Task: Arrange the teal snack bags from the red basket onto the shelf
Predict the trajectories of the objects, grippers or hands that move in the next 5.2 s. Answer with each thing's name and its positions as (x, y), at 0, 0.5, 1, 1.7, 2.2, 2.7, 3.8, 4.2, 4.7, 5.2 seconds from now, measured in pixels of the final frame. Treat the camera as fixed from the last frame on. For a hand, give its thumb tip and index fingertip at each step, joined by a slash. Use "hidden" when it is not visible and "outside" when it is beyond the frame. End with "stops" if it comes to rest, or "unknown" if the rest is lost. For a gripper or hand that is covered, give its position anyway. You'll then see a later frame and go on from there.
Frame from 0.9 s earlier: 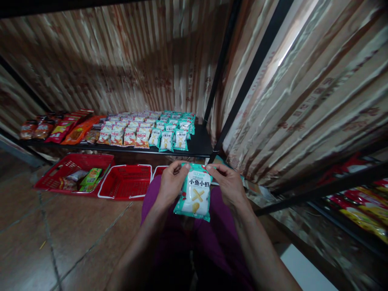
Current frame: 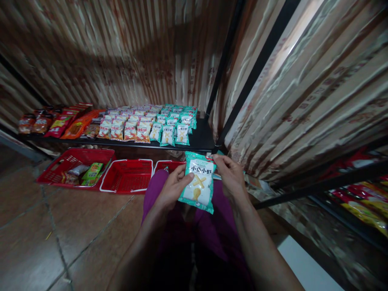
teal snack bag: (198, 182) (180, 167) (184, 170) (185, 168) (187, 164) (182, 170) (184, 170) (184, 172) (185, 178) (185, 180)
left hand: (197, 173)/(194, 167) (174, 161)/(173, 159) (178, 162)/(178, 162) (179, 162)/(175, 158) (177, 161)/(178, 156) (168, 156)/(171, 159) (167, 160)/(166, 164) (167, 161)/(167, 164) (174, 160)/(172, 162) (171, 162)/(169, 165)
right hand: (213, 154)/(211, 157) (202, 173)/(200, 177) (190, 180)/(191, 180) (200, 177)/(201, 178) (199, 184)/(194, 185) (195, 189)/(189, 189) (194, 184)/(195, 182) (188, 190)/(190, 186) (191, 194)/(192, 193) (202, 186)/(203, 188)

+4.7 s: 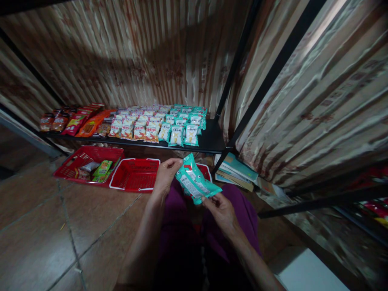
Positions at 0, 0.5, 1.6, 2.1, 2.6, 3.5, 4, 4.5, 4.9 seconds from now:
teal snack bag: (196, 180) (196, 181) (196, 185) (193, 185) (199, 182) (219, 122) (218, 119) stops
left hand: (185, 161)/(183, 163) (181, 162)/(180, 166) (181, 164)/(181, 168) (180, 170)/(181, 172) (190, 168)/(187, 173) (215, 131)/(214, 124) (217, 131)/(215, 125) (216, 129)/(216, 126) (216, 130)/(214, 128)
right hand: (201, 196)/(202, 196) (214, 189)/(214, 191) (214, 194)/(206, 187) (195, 204)/(202, 182) (209, 195)/(210, 180) (220, 128)/(225, 129) (221, 122)/(225, 122) stops

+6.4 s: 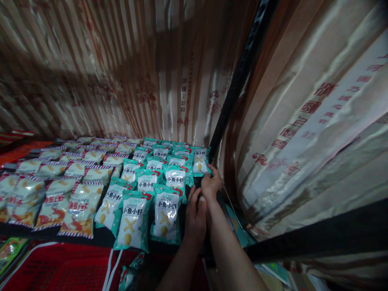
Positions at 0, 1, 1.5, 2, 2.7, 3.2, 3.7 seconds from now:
left hand: (200, 198)/(201, 189) (201, 198)/(203, 190) (202, 199)/(203, 192) (202, 199)/(205, 198) (204, 202)/(206, 201) (206, 210)/(205, 197) (206, 225)/(204, 204)
right hand: (208, 172)/(207, 164) (208, 171)/(207, 163) (208, 173)/(209, 166) (202, 173)/(210, 166) (205, 175)/(212, 167) (201, 174)/(198, 167) (192, 174)/(190, 167)

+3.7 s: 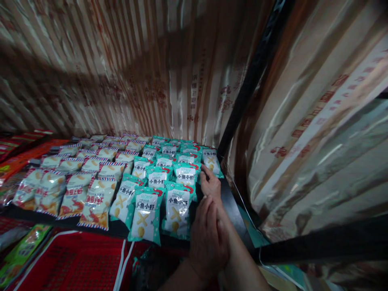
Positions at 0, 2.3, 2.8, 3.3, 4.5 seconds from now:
left hand: (217, 223)/(215, 202) (150, 272)/(147, 261) (153, 277)/(150, 265) outside unknown
right hand: (202, 172)/(200, 165) outside outside outside unknown

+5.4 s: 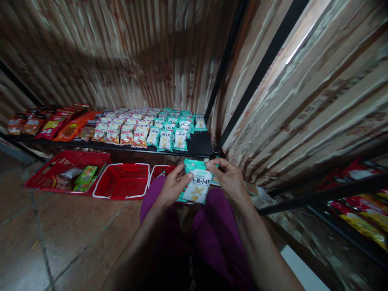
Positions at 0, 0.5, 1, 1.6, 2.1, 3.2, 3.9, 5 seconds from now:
teal snack bag: (196, 182) (193, 184) (186, 175) (186, 174) (187, 176) (193, 181) (204, 174) (195, 172)
left hand: (195, 174)/(193, 165) (183, 164)/(183, 173) (171, 161)/(172, 168) (169, 159)/(172, 166) (169, 159)/(170, 166) (176, 169)/(178, 171) (199, 178)/(194, 171) (188, 171)/(185, 167)
right hand: (206, 163)/(208, 166) (207, 164)/(207, 161) (198, 190)/(196, 192) (193, 192)/(194, 194) (197, 194)/(197, 195) (194, 195)/(197, 199) (197, 190)/(200, 194) (210, 187)/(213, 188)

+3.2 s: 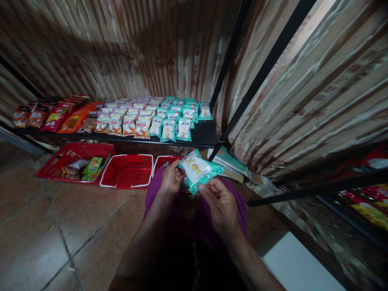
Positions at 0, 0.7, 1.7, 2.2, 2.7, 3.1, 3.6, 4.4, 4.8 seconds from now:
teal snack bag: (198, 171) (209, 164) (200, 162) (194, 180) (196, 176) (198, 174) (197, 171) (191, 171) (199, 175)
left hand: (180, 159)/(182, 161) (204, 167)/(199, 160) (192, 161)/(189, 157) (189, 152)/(188, 150) (186, 156)/(183, 159) (186, 155)/(181, 159) unknown
right hand: (199, 184)/(202, 188) (202, 179)/(205, 183) (216, 176)/(218, 178) (215, 182)/(214, 181) (219, 180)/(219, 179) (223, 179)/(223, 178) (213, 182)/(208, 182) (197, 192)/(192, 185) (219, 164)/(217, 159)

